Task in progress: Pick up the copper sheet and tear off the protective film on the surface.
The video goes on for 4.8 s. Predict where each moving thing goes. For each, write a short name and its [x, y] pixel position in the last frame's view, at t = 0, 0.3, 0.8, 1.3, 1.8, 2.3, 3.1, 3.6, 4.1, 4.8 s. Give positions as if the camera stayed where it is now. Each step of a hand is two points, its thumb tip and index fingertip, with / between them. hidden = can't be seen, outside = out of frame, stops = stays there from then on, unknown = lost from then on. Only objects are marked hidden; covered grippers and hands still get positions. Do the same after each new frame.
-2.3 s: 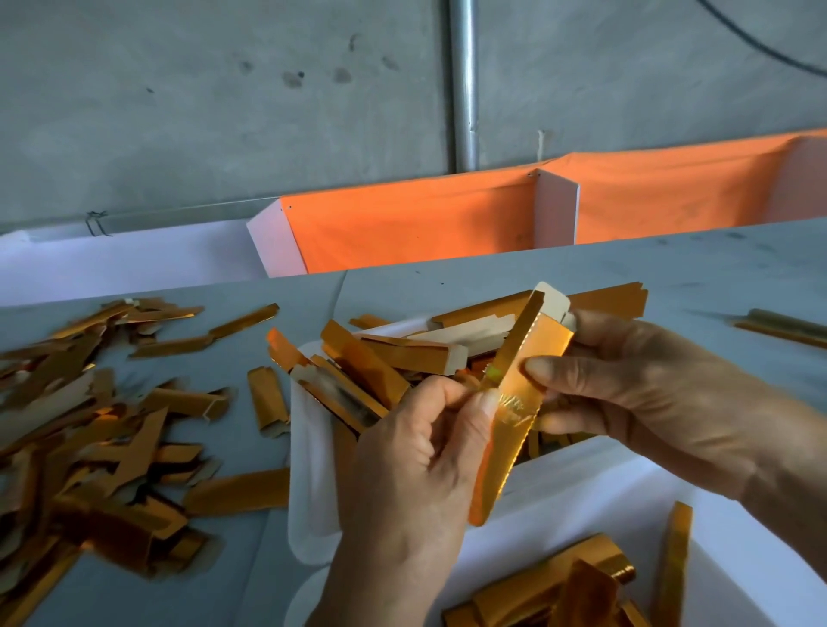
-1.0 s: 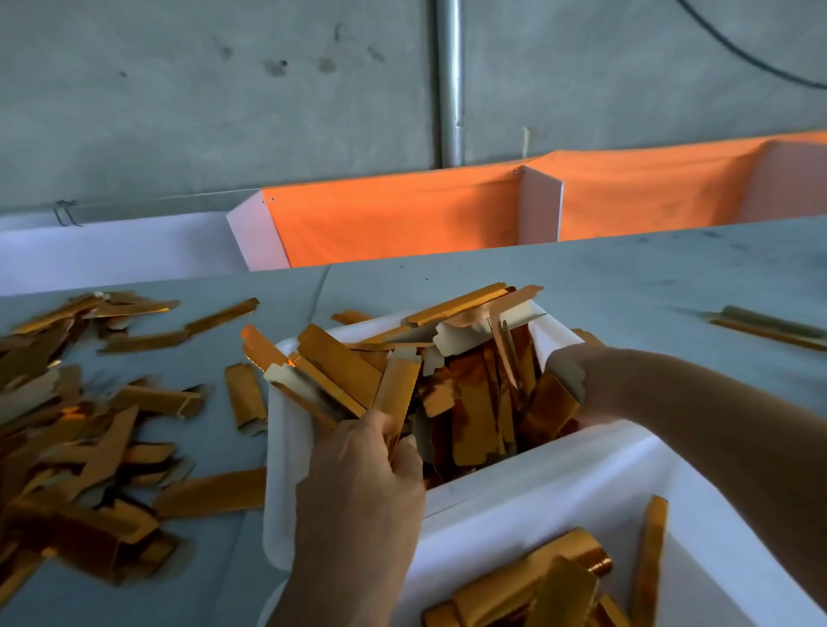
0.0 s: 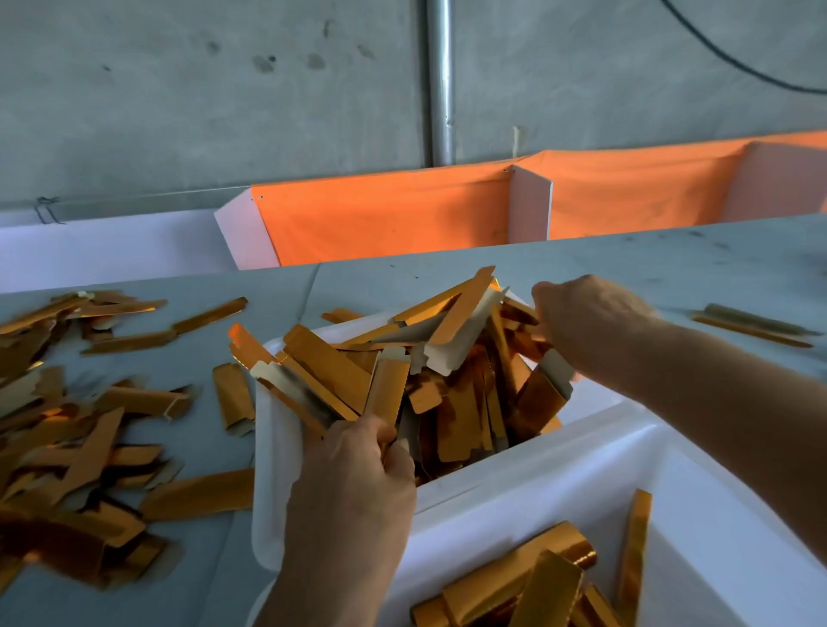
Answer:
shiny copper sheet with film: [519, 312] [508, 285] [487, 267] [442, 388] [470, 378] [496, 374] [493, 398] [487, 397] [494, 403] [497, 410]
left hand: [401, 412]/[396, 402] [403, 408]/[399, 400] [419, 379]/[424, 375] [431, 391]/[448, 380] [526, 425]/[485, 340] [502, 404]/[503, 322] [510, 427]/[519, 352] [506, 426]/[514, 350] [511, 429]/[512, 354] [512, 437]/[519, 360]
right hand: [551, 316]/[551, 313] [542, 322]/[526, 305] [525, 312]/[528, 303] [479, 362]/[461, 356] [530, 333]/[514, 343] [551, 353]/[516, 337] [507, 393]/[530, 383] [571, 400]/[535, 386] [537, 401]/[535, 381] [554, 408]/[543, 389]

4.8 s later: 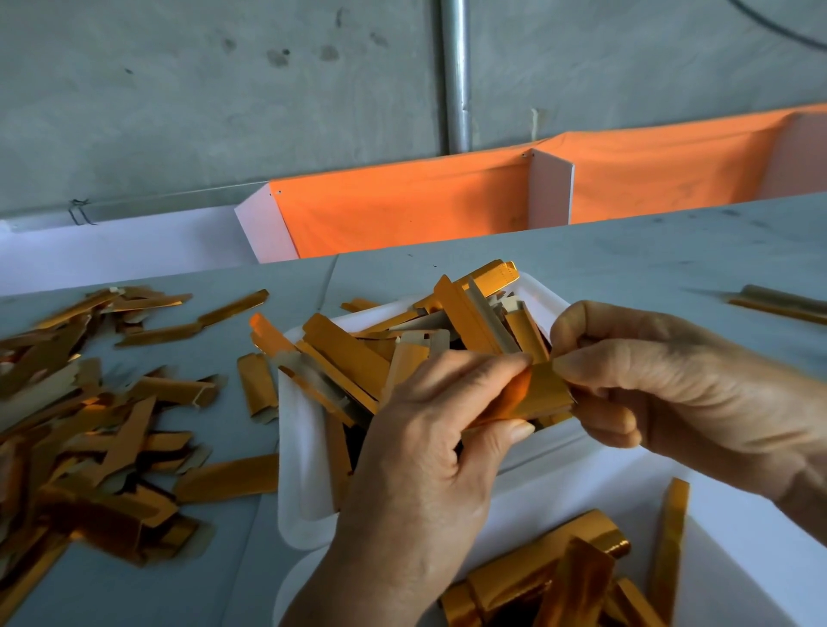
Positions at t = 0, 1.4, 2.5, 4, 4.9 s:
shiny copper sheet with film: [519, 393] [517, 387] [530, 385] [523, 391] [509, 351]
left hand: [536, 421]/[542, 342] [531, 417]/[528, 337] [548, 414]/[544, 335] [553, 414]/[545, 346] [499, 373]/[511, 306]
right hand: [581, 390]/[569, 371] [568, 385]/[566, 361] [546, 369]/[548, 347] [587, 353]/[494, 414] [473, 485]/[500, 463]

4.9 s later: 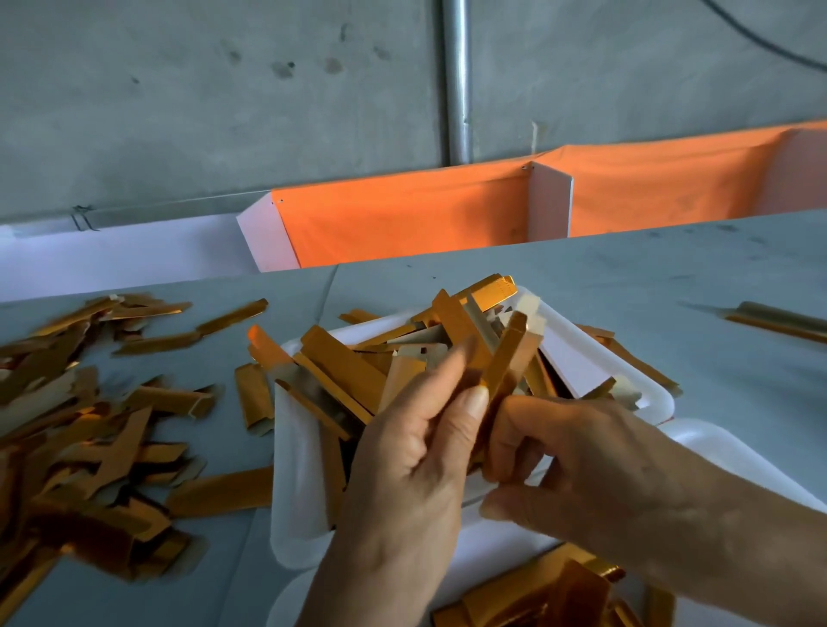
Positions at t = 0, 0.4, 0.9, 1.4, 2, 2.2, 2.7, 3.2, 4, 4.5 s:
shiny copper sheet with film: [504, 371] [525, 408] [502, 414] [512, 428] [507, 430] [502, 424] [506, 429] [506, 429] [518, 422] [530, 433]
left hand: [494, 395]/[506, 327] [511, 408]/[559, 385] [552, 437]/[553, 364] [553, 456]/[578, 376] [557, 454]/[567, 363] [546, 443]/[558, 360] [539, 456]/[554, 365] [532, 451]/[557, 368] [529, 450]/[544, 365] [562, 454]/[561, 374]
right hand: [467, 506]/[494, 484] [566, 331]/[537, 346] [578, 373]/[551, 376] [583, 378]/[550, 377] [547, 398]/[543, 398] [580, 383]/[556, 379] [546, 420]/[542, 396] [576, 420]/[542, 394] [547, 405]/[540, 400] [545, 419]/[537, 405]

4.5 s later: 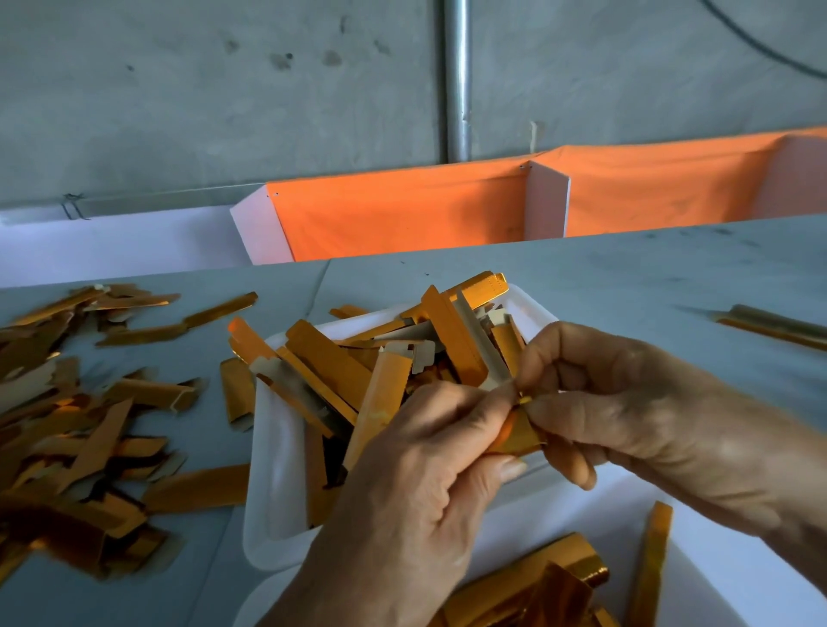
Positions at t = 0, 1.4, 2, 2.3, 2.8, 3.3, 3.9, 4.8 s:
shiny copper sheet with film: [512, 433] [518, 429] [520, 429] [491, 428] [502, 424] [530, 436] [533, 445] [500, 436]
left hand: [544, 455]/[546, 372] [534, 447]/[536, 410] [526, 437]/[530, 401] [543, 438]/[531, 385] [546, 433]/[521, 386] [539, 454]/[526, 409] [536, 444]/[535, 420] [537, 430]/[526, 399]
right hand: [527, 419]/[519, 405] [514, 430]/[507, 391] [534, 423]/[535, 390] [566, 386]/[534, 377] [544, 416]/[540, 393] [538, 446]/[540, 415] [547, 448]/[539, 414] [547, 426]/[536, 412]

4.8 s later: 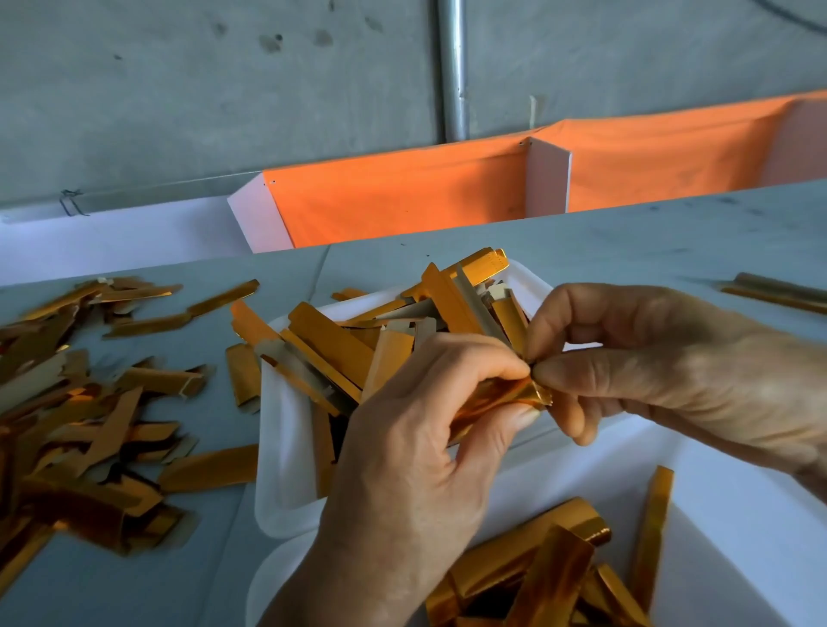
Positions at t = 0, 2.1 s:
shiny copper sheet with film: [500, 399] [566, 506]
left hand: [536, 392]/[525, 363] [585, 457]/[562, 467]
right hand: [547, 387]/[535, 374] [615, 556]/[607, 520]

